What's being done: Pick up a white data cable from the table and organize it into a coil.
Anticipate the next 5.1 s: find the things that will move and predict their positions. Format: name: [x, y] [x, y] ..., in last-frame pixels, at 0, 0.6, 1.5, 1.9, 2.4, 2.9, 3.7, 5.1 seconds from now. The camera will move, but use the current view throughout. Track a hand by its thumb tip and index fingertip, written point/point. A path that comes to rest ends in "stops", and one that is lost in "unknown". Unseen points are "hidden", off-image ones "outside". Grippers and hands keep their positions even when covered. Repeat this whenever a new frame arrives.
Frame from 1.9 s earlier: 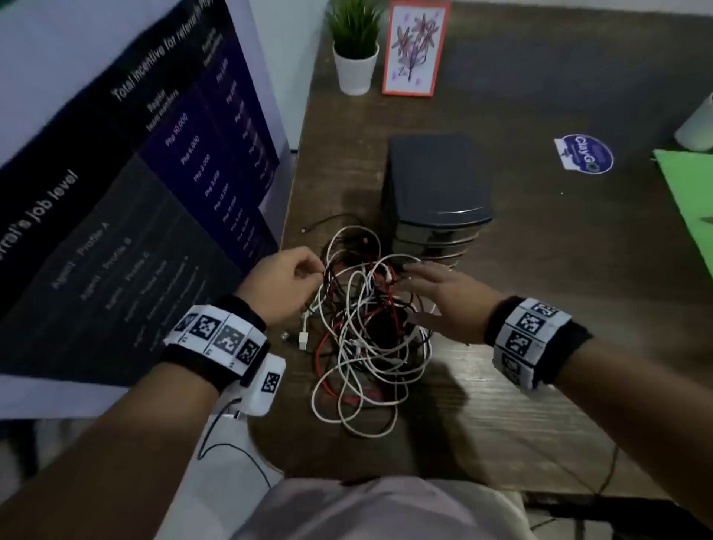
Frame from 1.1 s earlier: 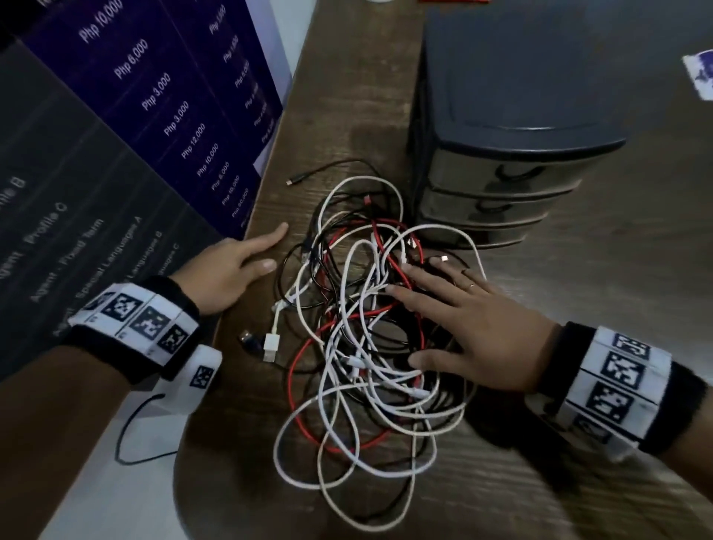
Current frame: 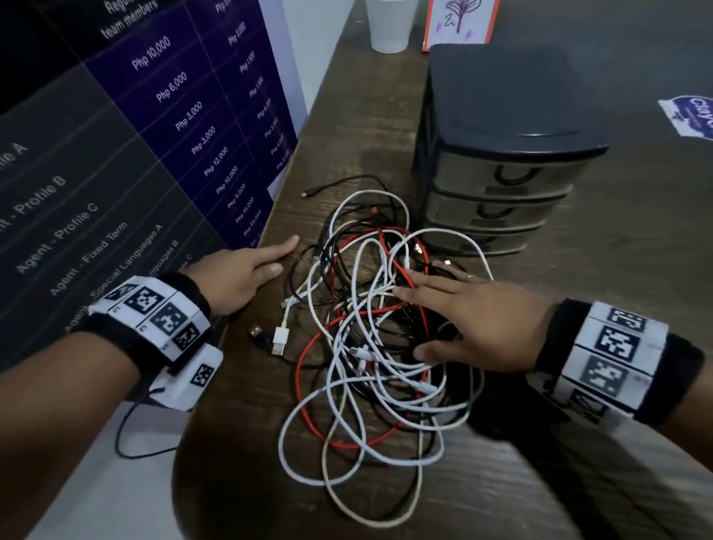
white data cable: hidden hidden [343, 294] [342, 293] [374, 279] [410, 301] [410, 280] [421, 227]
left hand: [281, 262]/[299, 234] [297, 247]/[311, 233] [357, 218]/[357, 233] [359, 250]/[355, 233] [399, 356]/[409, 348] [420, 300]/[393, 327] [434, 302]/[425, 250] [396, 263]/[408, 251]
right hand: [412, 353]/[391, 284] [406, 311]/[382, 265] [414, 327]/[398, 287] [391, 308]/[388, 299] [411, 375]/[396, 367] [417, 311]/[410, 298] [428, 309]/[415, 288] [464, 195]/[452, 208]

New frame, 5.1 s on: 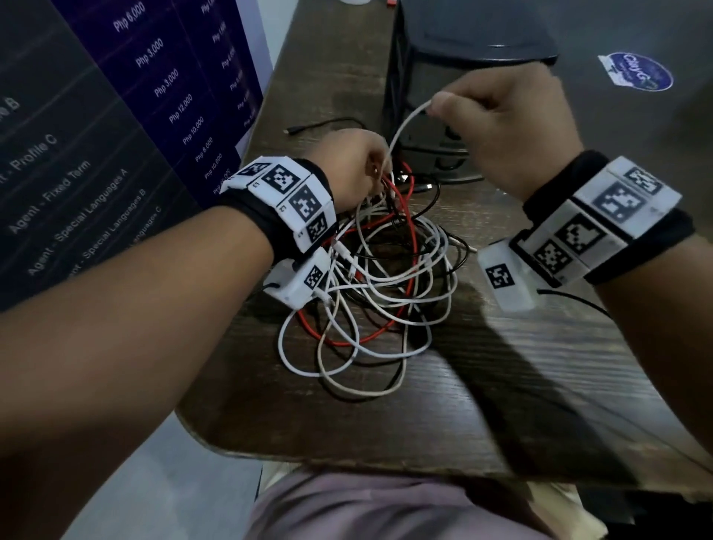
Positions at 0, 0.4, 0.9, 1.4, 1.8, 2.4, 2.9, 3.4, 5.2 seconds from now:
white data cable: [399, 136] [385, 193] [395, 192] [396, 200] [395, 206] [406, 187] [467, 164] [517, 103] [468, 100]
left hand: [375, 182]/[385, 171] [391, 163]/[390, 147] [345, 179]/[339, 185] [373, 195]/[410, 164] [378, 200]/[405, 171] [380, 205]/[396, 181] [370, 203]/[381, 169] [382, 178]/[393, 154] [410, 201]/[411, 209]
right hand: [438, 86]/[428, 108] [397, 154]/[418, 181] [446, 202]/[436, 218] [404, 219]/[416, 227] [406, 213]/[417, 226] [422, 172]/[431, 200] [546, 138]/[546, 163] [651, 34]/[647, 67] outside

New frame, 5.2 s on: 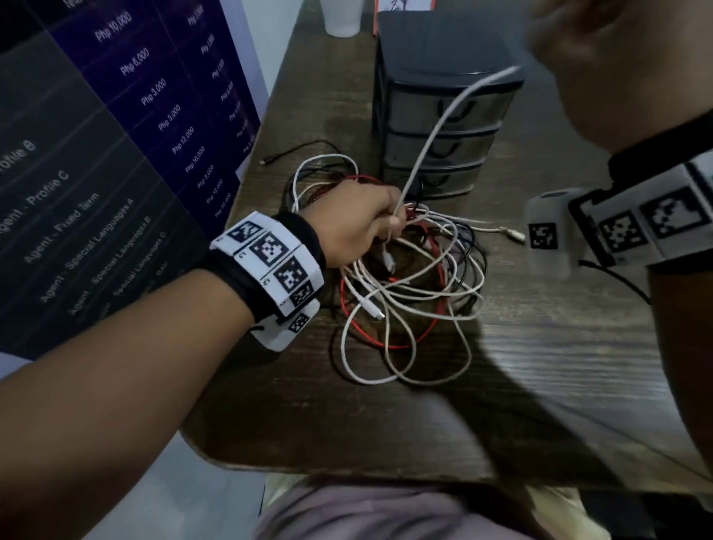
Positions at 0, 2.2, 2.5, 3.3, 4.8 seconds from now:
white data cable: [440, 125] [507, 134] [471, 120] [426, 24] [383, 135]
left hand: [395, 217]/[398, 224] [426, 214]/[419, 230] [455, 150]/[445, 147] [367, 68]/[381, 116] [346, 94]/[373, 90]

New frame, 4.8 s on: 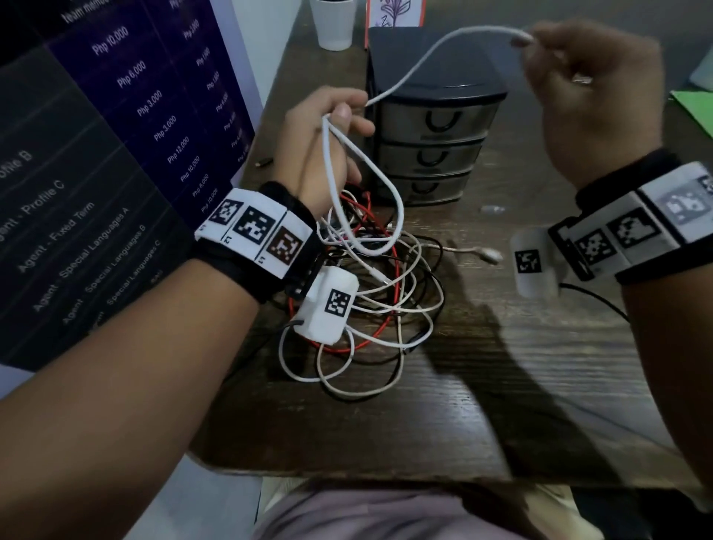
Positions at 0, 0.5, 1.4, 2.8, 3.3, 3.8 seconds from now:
white data cable: [373, 145] [376, 177] [428, 70] [362, 162] [372, 165] [418, 155]
left hand: [337, 106]/[363, 102] [341, 128]/[339, 124] [377, 156]/[389, 186] [308, 18]/[362, 26] [290, 21]/[311, 14] [407, 107]/[381, 181]
right hand: [537, 31]/[519, 24] [529, 159]/[532, 159] outside/[530, 39] [369, 180]/[382, 221] [414, 170]/[418, 195] [409, 161]/[396, 159]

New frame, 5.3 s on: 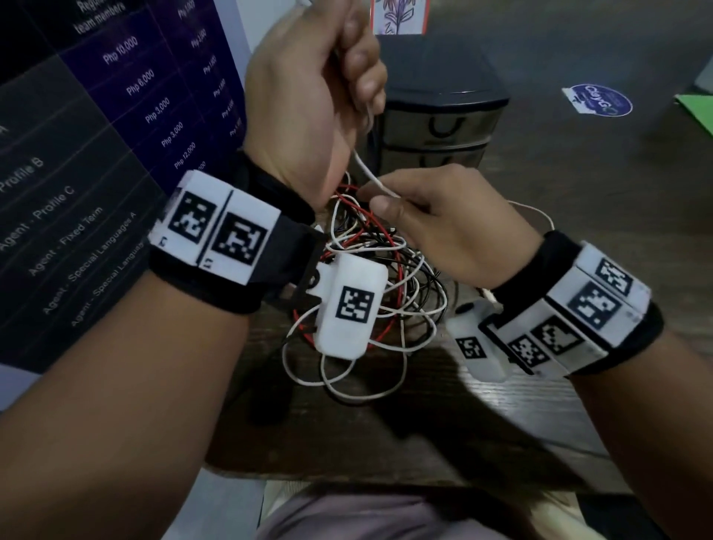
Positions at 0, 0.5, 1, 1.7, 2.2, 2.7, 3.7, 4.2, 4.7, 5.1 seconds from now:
white data cable: [368, 173] [397, 150] [430, 169] [404, 105] [401, 62] [299, 61] [374, 81] [363, 98] [383, 135] [419, 174]
left hand: [349, 9]/[350, 52] [410, 146]/[380, 181] [440, 188]/[364, 213] [402, 61]/[358, 160] [374, 45]/[330, 130] [328, 2]/[334, 58] [385, 38]/[349, 132] outside/[373, 82] [419, 123]/[384, 187] [424, 89]/[380, 190]
right hand: [375, 196]/[379, 212] [402, 190]/[414, 193] [474, 102]/[483, 63] [417, 141]/[411, 122] [451, 69]/[447, 72] [365, 197]/[371, 216] [408, 87]/[368, 61] [393, 148]/[374, 161] [388, 189]/[399, 203] [379, 178]/[414, 170]

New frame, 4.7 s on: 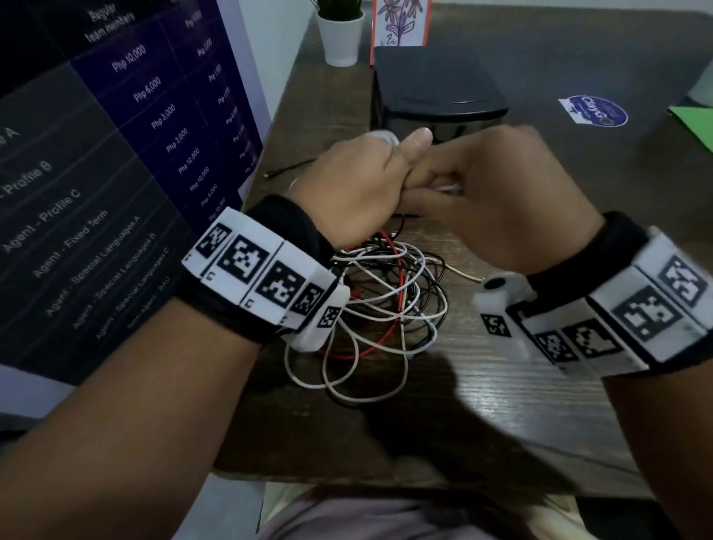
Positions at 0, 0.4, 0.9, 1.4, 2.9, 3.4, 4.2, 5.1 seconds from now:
white data cable: [388, 143] [422, 180] [400, 217] [391, 204] [404, 172] [400, 159] [403, 168] [397, 173]
left hand: [422, 132]/[387, 193] [427, 99]/[385, 195] [414, 118]/[404, 201] [390, 138]/[382, 189] [374, 104]/[392, 162] [387, 111]/[388, 164] [363, 111]/[380, 153] [368, 128]/[389, 152]
right hand: [392, 194]/[403, 208] [384, 184]/[418, 176] [388, 163]/[423, 165] [417, 156]/[415, 156] [413, 175]/[417, 142] [427, 177]/[413, 154] [418, 156]/[417, 149] [418, 163]/[432, 135]

